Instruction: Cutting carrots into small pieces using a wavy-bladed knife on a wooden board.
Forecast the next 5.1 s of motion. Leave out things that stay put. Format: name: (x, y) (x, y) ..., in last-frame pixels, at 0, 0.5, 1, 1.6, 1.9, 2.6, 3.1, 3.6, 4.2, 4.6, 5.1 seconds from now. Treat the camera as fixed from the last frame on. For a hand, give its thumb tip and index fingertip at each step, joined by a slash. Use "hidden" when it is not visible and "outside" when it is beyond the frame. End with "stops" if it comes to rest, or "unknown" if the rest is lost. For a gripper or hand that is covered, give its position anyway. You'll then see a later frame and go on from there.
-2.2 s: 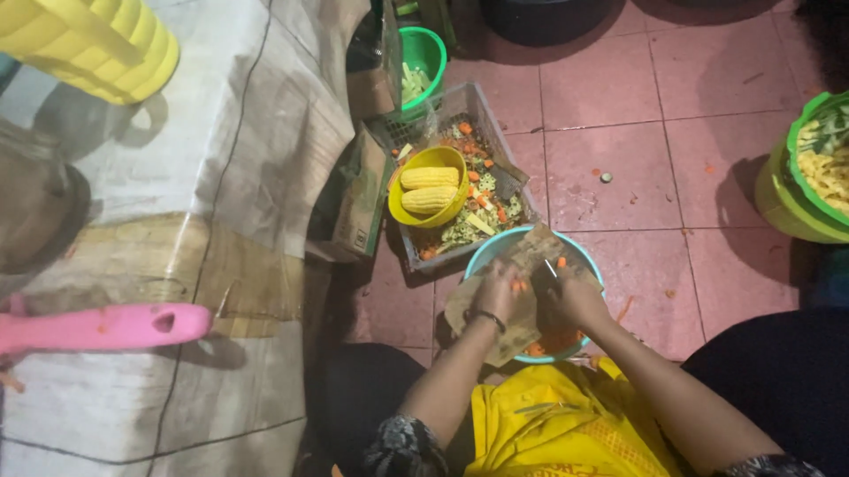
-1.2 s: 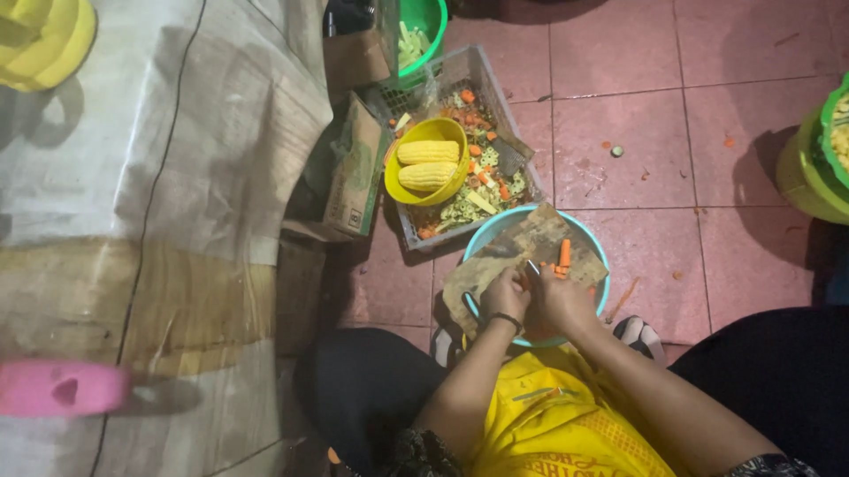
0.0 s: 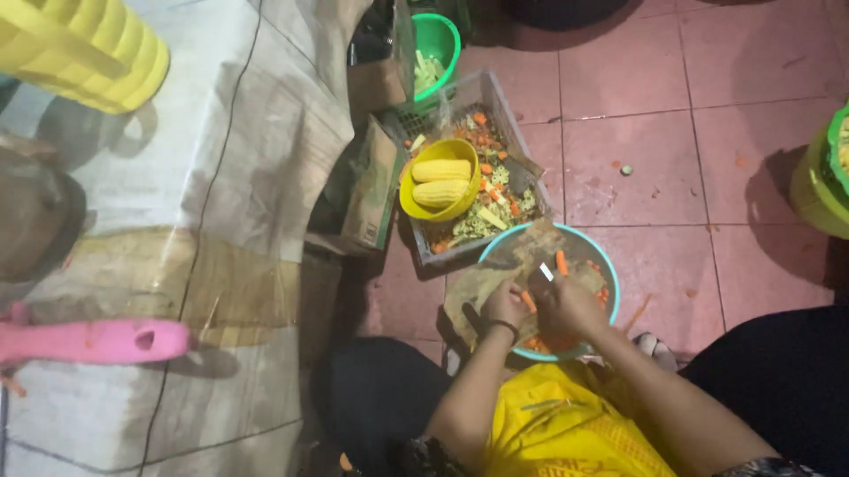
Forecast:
wavy-bladed knife: (543, 280) (581, 255) (564, 264) (547, 270) (545, 273) (534, 280) (533, 286) (539, 285) (573, 254) (589, 270) (553, 278)
short carrot chunk: (528, 301) (543, 285) (528, 298) (515, 274) (517, 281) hidden hidden hidden (542, 293) stops
left hand: (527, 302)/(519, 294) (546, 298)/(534, 269) (529, 291)/(523, 277) (515, 281)/(512, 266) (518, 282)/(514, 270) (527, 288)/(528, 268) (523, 298)/(524, 288) (535, 293)/(535, 290) (528, 293)/(532, 285) (553, 288)/(556, 285) (545, 302)/(541, 280)
right hand: (550, 290)/(555, 266) (581, 268)/(595, 254) (568, 278)/(577, 262) (553, 285)/(558, 260) (552, 285)/(559, 259) (544, 303)/(546, 278) (541, 308)/(548, 282) (552, 297)/(559, 288) (577, 268)/(588, 252) (594, 278)/(607, 267) (557, 289)/(570, 283)

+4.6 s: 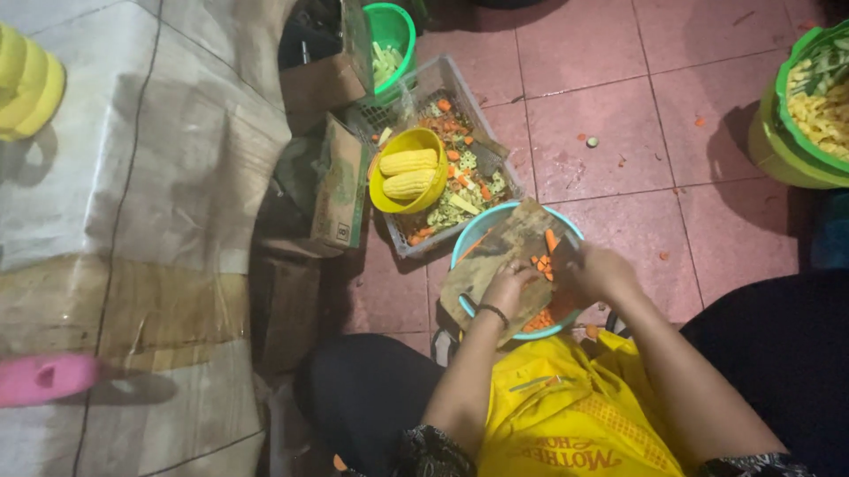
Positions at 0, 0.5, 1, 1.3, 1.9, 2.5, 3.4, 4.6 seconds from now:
wavy-bladed knife: (565, 254) (532, 266) (529, 264) (527, 265) (545, 242) (574, 251) (548, 279) (524, 257)
slender carrot piece: (550, 240) (550, 240) (550, 240) (550, 240) (550, 240) (550, 240) (515, 248) hidden
left hand: (533, 275)/(536, 272) (527, 290)/(520, 269) (517, 285)/(516, 270) (514, 281)/(515, 271) (501, 284)/(503, 257) (546, 284)/(549, 269) (504, 257)/(510, 246) (518, 268)/(513, 265)
right hand: (571, 262)/(583, 249) (536, 276)/(549, 269) (535, 275)/(546, 267) (530, 276)/(541, 264) (548, 253)/(555, 240) (589, 269)/(588, 248) (545, 284)/(541, 279) (527, 268)/(537, 257)

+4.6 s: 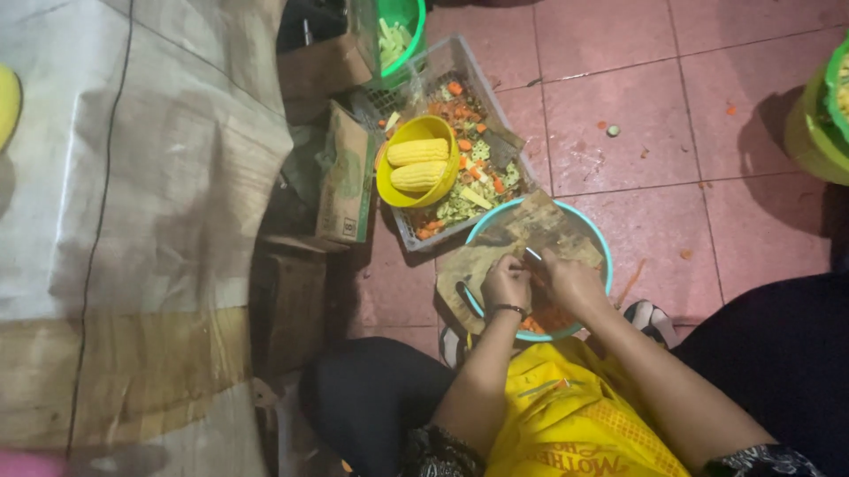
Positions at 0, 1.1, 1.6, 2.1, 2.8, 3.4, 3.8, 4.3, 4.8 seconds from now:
wavy-bladed knife: (533, 261) (531, 256) (537, 258) (537, 264) (526, 260) (526, 262) (522, 262) (515, 265) (514, 266)

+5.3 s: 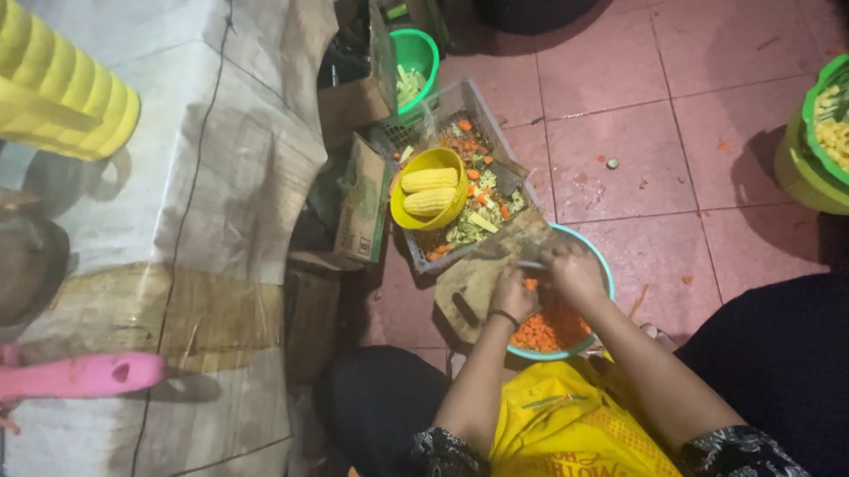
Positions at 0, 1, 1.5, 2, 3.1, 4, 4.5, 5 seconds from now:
wavy-bladed knife: (533, 269) (574, 251) (607, 284) (586, 282) (572, 259) (565, 264) (581, 259) (571, 260)
wooden cutting board: (496, 273) (514, 277) (550, 297) (532, 297) stops
long peeled carrot: hidden hidden (506, 248) (503, 238) (539, 294) (531, 297) (543, 271) (540, 292)
left hand: (530, 289)/(526, 271) (468, 283)/(470, 274) (497, 273)/(477, 247) (491, 255)/(491, 239) (558, 292)/(563, 272) (561, 285)/(561, 275) (552, 279)/(538, 250) (525, 310)/(523, 293)
right hand: (546, 270)/(548, 256) (579, 252)/(580, 249) (616, 298)/(622, 303) (598, 293)/(609, 291) (575, 271)/(588, 258) (573, 276)/(579, 258) (578, 271)/(589, 254) (572, 271)/(573, 262)

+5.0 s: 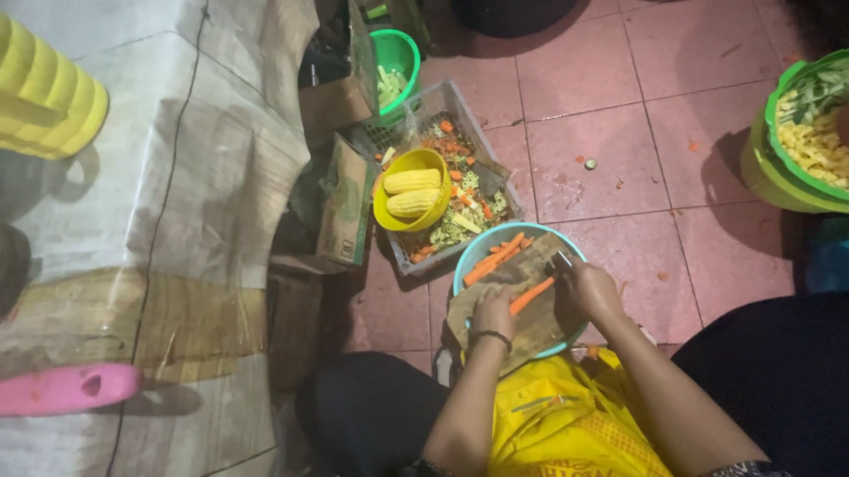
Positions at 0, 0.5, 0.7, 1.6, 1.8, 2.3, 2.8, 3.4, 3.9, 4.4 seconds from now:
wavy-bladed knife: (560, 265) (538, 267) (563, 263) (550, 258) (548, 263) (541, 272) (529, 282) (542, 281) (535, 278) (529, 280)
wooden cutting board: (517, 299) (517, 299) (520, 309) (528, 261) stops
long peeled carrot: (529, 297) (523, 302) (523, 297) (529, 286) (534, 298) (533, 298) (521, 294) (518, 283) (518, 286) hidden
left hand: (515, 315)/(512, 298) (511, 314)/(512, 303) (501, 303)/(505, 300) (525, 297)/(520, 289) (529, 306)/(523, 301) (530, 308)/(525, 297) (524, 295)/(523, 279) (521, 291)/(515, 280) (529, 295)/(521, 292) (531, 292)/(526, 289)
right hand: (561, 276)/(561, 266) (556, 275)/(551, 265) (565, 267)/(569, 258) (563, 261)/(566, 249) (557, 283)/(564, 261) (556, 282)/(560, 274) (537, 306)/(545, 286) (551, 292)/(557, 278) (553, 297)/(555, 285) (554, 295)/(552, 285)

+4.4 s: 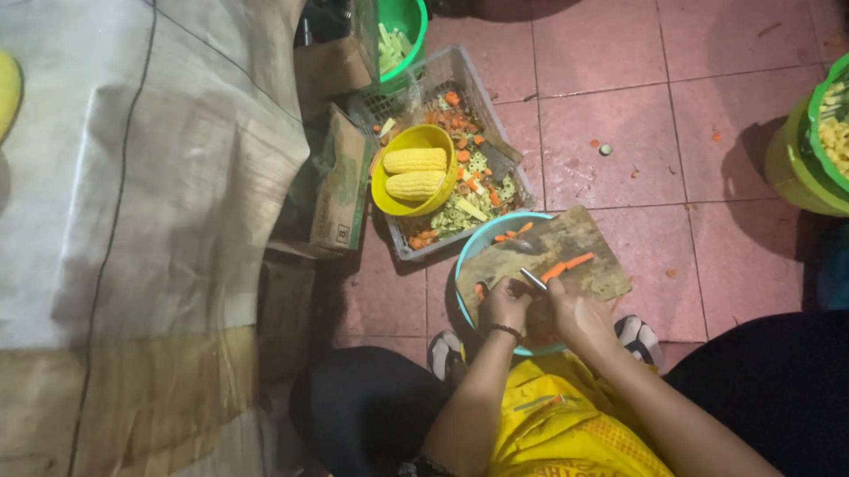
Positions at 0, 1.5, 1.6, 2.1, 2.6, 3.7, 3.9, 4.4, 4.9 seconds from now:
wavy-bladed knife: (533, 284) (543, 277) (541, 278) (537, 276) (528, 279) (522, 286) (525, 285) (566, 260) (559, 287)
right hand: (559, 302)/(558, 290) (560, 297)/(565, 288) (557, 300)/(562, 288) (558, 293)/(561, 283) (544, 303)/(551, 284) (532, 318)/(544, 295) (537, 311)/(545, 292) (575, 277)/(586, 265) (575, 280)/(570, 274)

